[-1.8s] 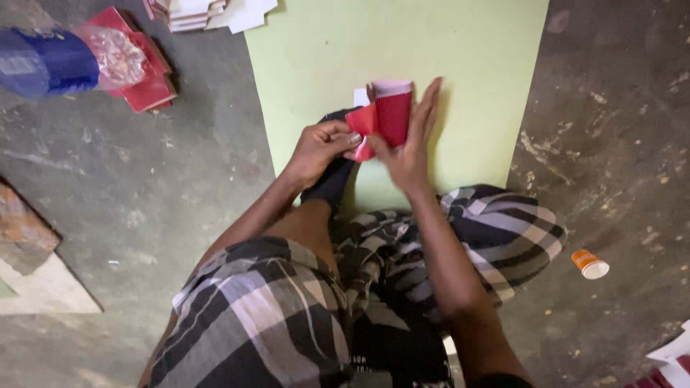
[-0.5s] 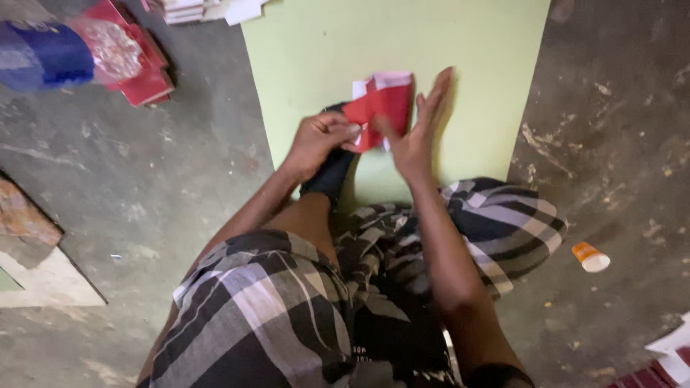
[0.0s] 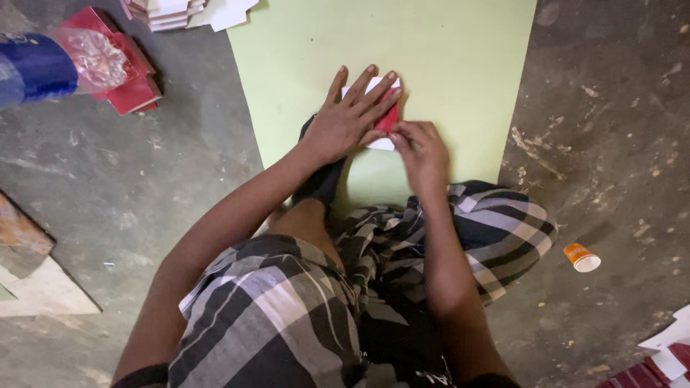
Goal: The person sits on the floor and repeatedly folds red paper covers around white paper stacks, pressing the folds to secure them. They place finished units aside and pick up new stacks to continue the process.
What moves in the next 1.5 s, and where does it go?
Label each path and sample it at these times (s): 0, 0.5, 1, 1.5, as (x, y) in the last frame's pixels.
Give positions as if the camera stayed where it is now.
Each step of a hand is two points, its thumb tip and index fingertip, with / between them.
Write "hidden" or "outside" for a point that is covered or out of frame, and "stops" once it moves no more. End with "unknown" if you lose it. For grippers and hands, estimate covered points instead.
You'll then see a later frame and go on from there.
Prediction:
red and white folded paper stack: (379, 112) (383, 111) (382, 113) (361, 118)
left hand: (382, 137)/(397, 89) (384, 154)/(393, 77) (383, 148)/(383, 69) (348, 120)/(348, 117)
right hand: (391, 141)/(397, 132) (432, 146)/(441, 133) (425, 82)/(408, 70) (414, 130)/(376, 137)

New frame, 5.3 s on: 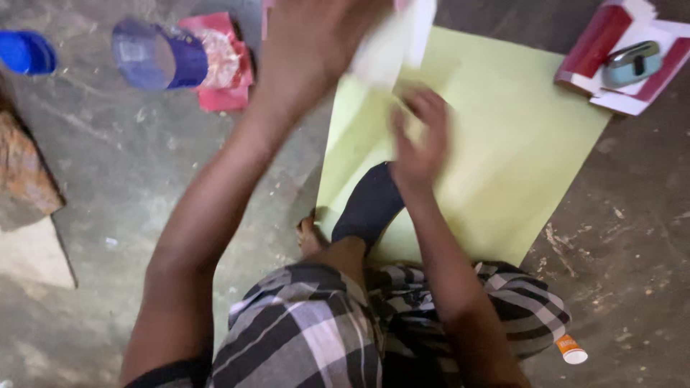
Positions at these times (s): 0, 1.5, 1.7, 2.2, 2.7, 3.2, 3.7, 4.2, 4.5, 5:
red and white paper stack with tabs: (394, 38) (430, 169) (431, 159) (421, 168) (414, 167) (417, 166) (399, 150) stops
left hand: (363, 59)/(377, 39) (422, 161)/(433, 129) (422, 147)/(425, 115) (401, 150)/(395, 115) (397, 172)/(407, 164) (393, 170)/(410, 149) (410, 162)/(404, 167) (408, 160)/(407, 155) (396, 160)/(397, 155) (400, 164)/(400, 156)
right hand: (395, 101)/(414, 90) (447, 175)/(452, 163) (446, 169)/(447, 159) (434, 169)/(435, 158) (419, 189)/(416, 187) (434, 193)/(443, 185) (397, 194)/(412, 180) (439, 198)/(426, 191) (428, 294)/(412, 286) (421, 167)/(433, 154)

